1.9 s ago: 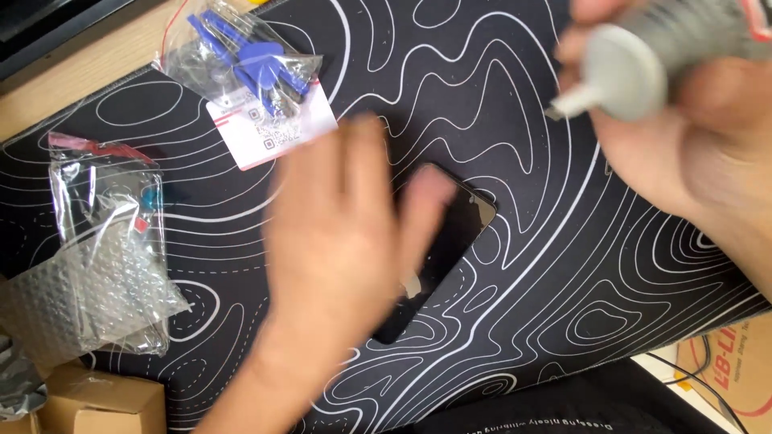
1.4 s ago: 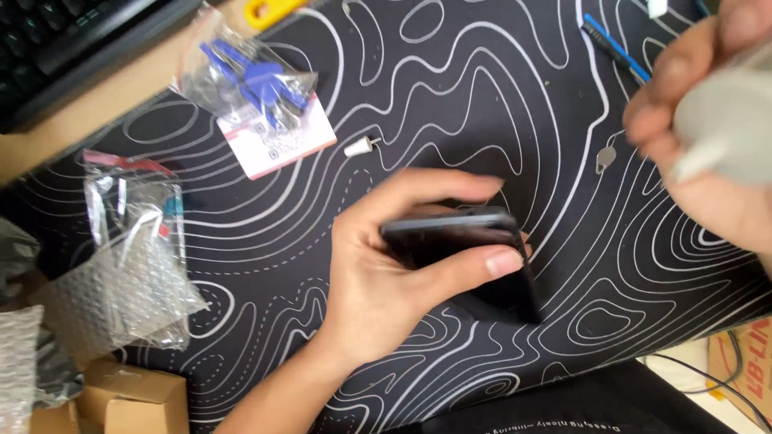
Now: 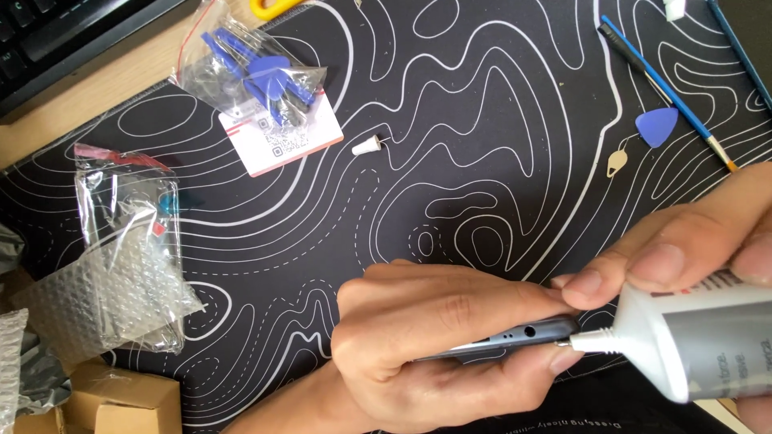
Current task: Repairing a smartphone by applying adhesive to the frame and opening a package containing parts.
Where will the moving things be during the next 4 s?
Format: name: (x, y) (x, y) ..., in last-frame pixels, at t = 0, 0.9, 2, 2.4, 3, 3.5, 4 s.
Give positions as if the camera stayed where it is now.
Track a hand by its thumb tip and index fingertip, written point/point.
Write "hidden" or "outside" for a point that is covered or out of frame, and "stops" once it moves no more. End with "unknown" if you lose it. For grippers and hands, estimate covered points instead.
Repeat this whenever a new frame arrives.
large B-7000 glue tube: (718, 338) (717, 358) (712, 362) (713, 360) (715, 357) (708, 351) (708, 350)
right hand: (751, 395)/(678, 268) (758, 302)/(670, 288) outside/(684, 287) outside/(693, 300) outside/(690, 287) (764, 283)/(685, 276) outside/(687, 281)

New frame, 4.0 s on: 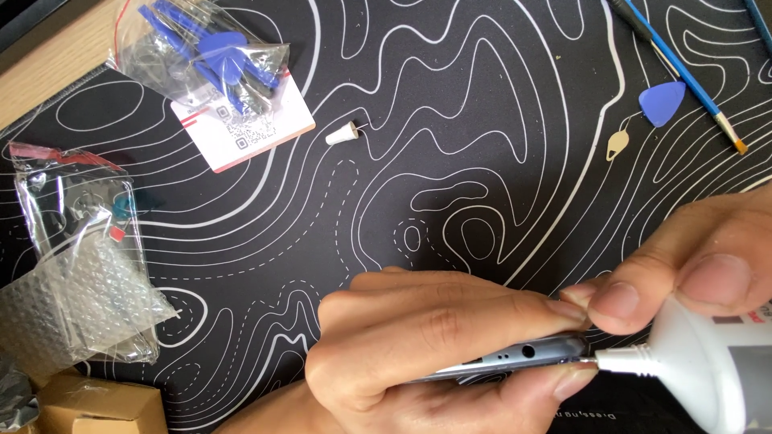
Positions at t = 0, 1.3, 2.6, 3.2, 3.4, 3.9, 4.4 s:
large B-7000 glue tube: (732, 374) (684, 75) (690, 31) (682, 49) (683, 43) (734, 47) outside
small white glue cap: (341, 134) (341, 134) (446, 290) (442, 294) (444, 294) (446, 281) (459, 255)
black smartphone: (507, 359) (458, 274) (466, 267) stops
left hand: (593, 366)/(568, 306) (483, 220)/(450, 212) (447, 311)/(441, 244) (446, 312)/(440, 248) (443, 311)/(444, 247) (439, 294)/(440, 234) (473, 274)/(475, 217)
right hand: outside/(708, 292) outside/(573, 58) (698, 114)/outside (698, 134)/outside (701, 125)/outside (695, 170)/(506, 78) (551, 225)/(645, 5)

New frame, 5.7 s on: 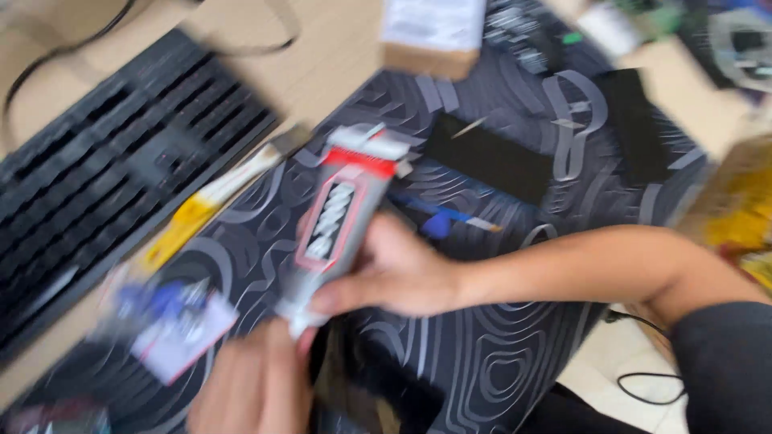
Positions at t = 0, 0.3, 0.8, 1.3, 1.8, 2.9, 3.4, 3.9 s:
large B-7000 glue tube: (338, 219) (344, 208) (343, 194) stops
small white glue cap: (297, 327) (294, 324) (397, 251) (406, 249) stops
black smartphone: (380, 383) (380, 383) (380, 383) (370, 395) (378, 343) (352, 367) (355, 360) (379, 373)
left hand: (331, 421)/(325, 395) (278, 342)/(319, 346) (358, 418)/(258, 363) outside/(375, 364) (407, 376)/(336, 346) (282, 337)/(356, 302) (287, 329)/(378, 299) (312, 327)/(340, 305)
right hand: (318, 303)/(301, 243) (312, 318)/(291, 241) (342, 253)/(374, 209) (361, 211)/(385, 185) (431, 314)/(424, 314) unknown

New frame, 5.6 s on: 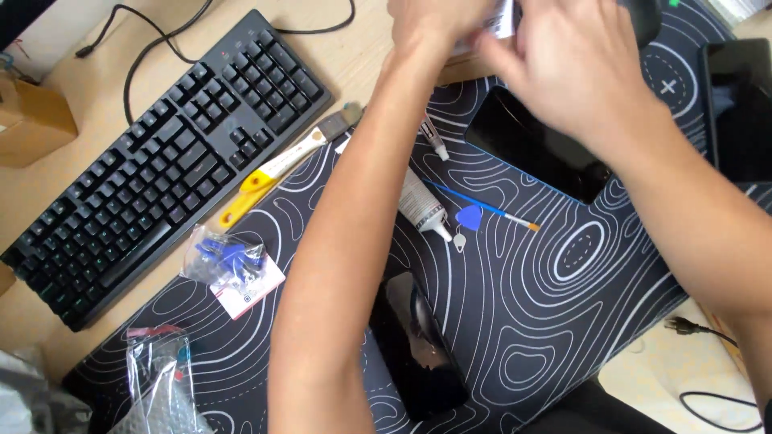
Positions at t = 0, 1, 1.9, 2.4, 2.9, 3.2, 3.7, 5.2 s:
black smartphone: (416, 347) (373, 350) (411, 318) (419, 323) stops
cardboard box with shipping label: (476, 42) (193, 316) (186, 309) (199, 272) (233, 259) (237, 254) (248, 265) (247, 384)
small black screwdriver: (564, 181) (564, 181) (564, 181) (609, 92) (623, 136) (622, 130) (620, 119) (406, 162)
left hand: (431, 10)/outside (169, 306)/(179, 251) (143, 309)/(172, 229) (127, 286)/(255, 234) (185, 268)/(220, 235) (182, 262)/(226, 239) (171, 251)/(211, 224) (236, 390)/(220, 352)
right hand: (477, 46)/(520, 9) (372, 389)/(367, 285) (427, 366)/(426, 268) (620, 86)/(615, 84) (625, 112)/(627, 102) (536, 195)/(525, 176) (644, 95)/(649, 81) (435, 148)/(437, 153)

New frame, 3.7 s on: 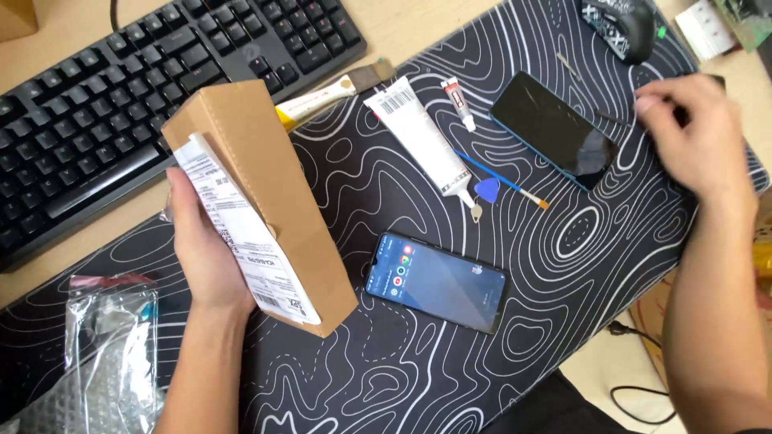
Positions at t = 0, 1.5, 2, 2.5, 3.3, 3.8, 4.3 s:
cardboard box with shipping label: (259, 207) (246, 341) (305, 361) (296, 367) (279, 400) (284, 416) (280, 426)
yellow-handled knife: (278, 139) (278, 139) (278, 139) (299, 110) (473, 241) (552, 232) (583, 228)
small black screwdriver: (618, 119) (445, 120) (472, 121) (502, 123) stops
left hand: (176, 174)/(222, 156) (238, 344)/(212, 305) (285, 342)/(294, 312) (269, 346)/(269, 296) (257, 379)/(211, 328) (265, 388)/(221, 332) (269, 398)/(229, 339)
right hand: (634, 105)/(637, 94) (468, 115)/(472, 118) (522, 110)/(509, 96) (254, 148)/(258, 146) (567, 235)/(532, 227) unknown

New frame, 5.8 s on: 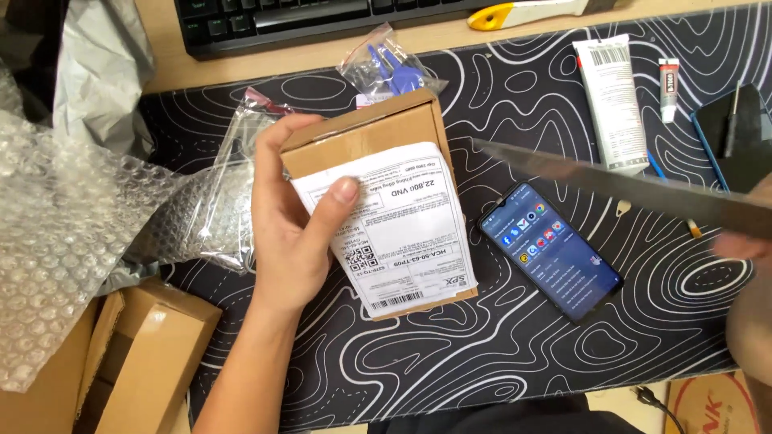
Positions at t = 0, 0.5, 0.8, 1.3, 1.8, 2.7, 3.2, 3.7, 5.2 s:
cardboard box with shipping label: (384, 207) (384, 181) (340, 165) (327, 167) (325, 156) (464, 214) (460, 230) (458, 222) (404, 201)
yellow-handled knife: hidden (582, 230) (537, 253) (463, 270) (536, 197) (653, 77) (588, 129) (567, 134) (634, 151)
left hand: (348, 181)/(316, 124) (364, 187)/(303, 127) (306, 161)/(248, 105) (248, 153)/(230, 112) (206, 151)/(262, 121) (463, 202)/(445, 180) (466, 201)/(437, 197) (465, 199)/(436, 197) (400, 210)/(352, 124)

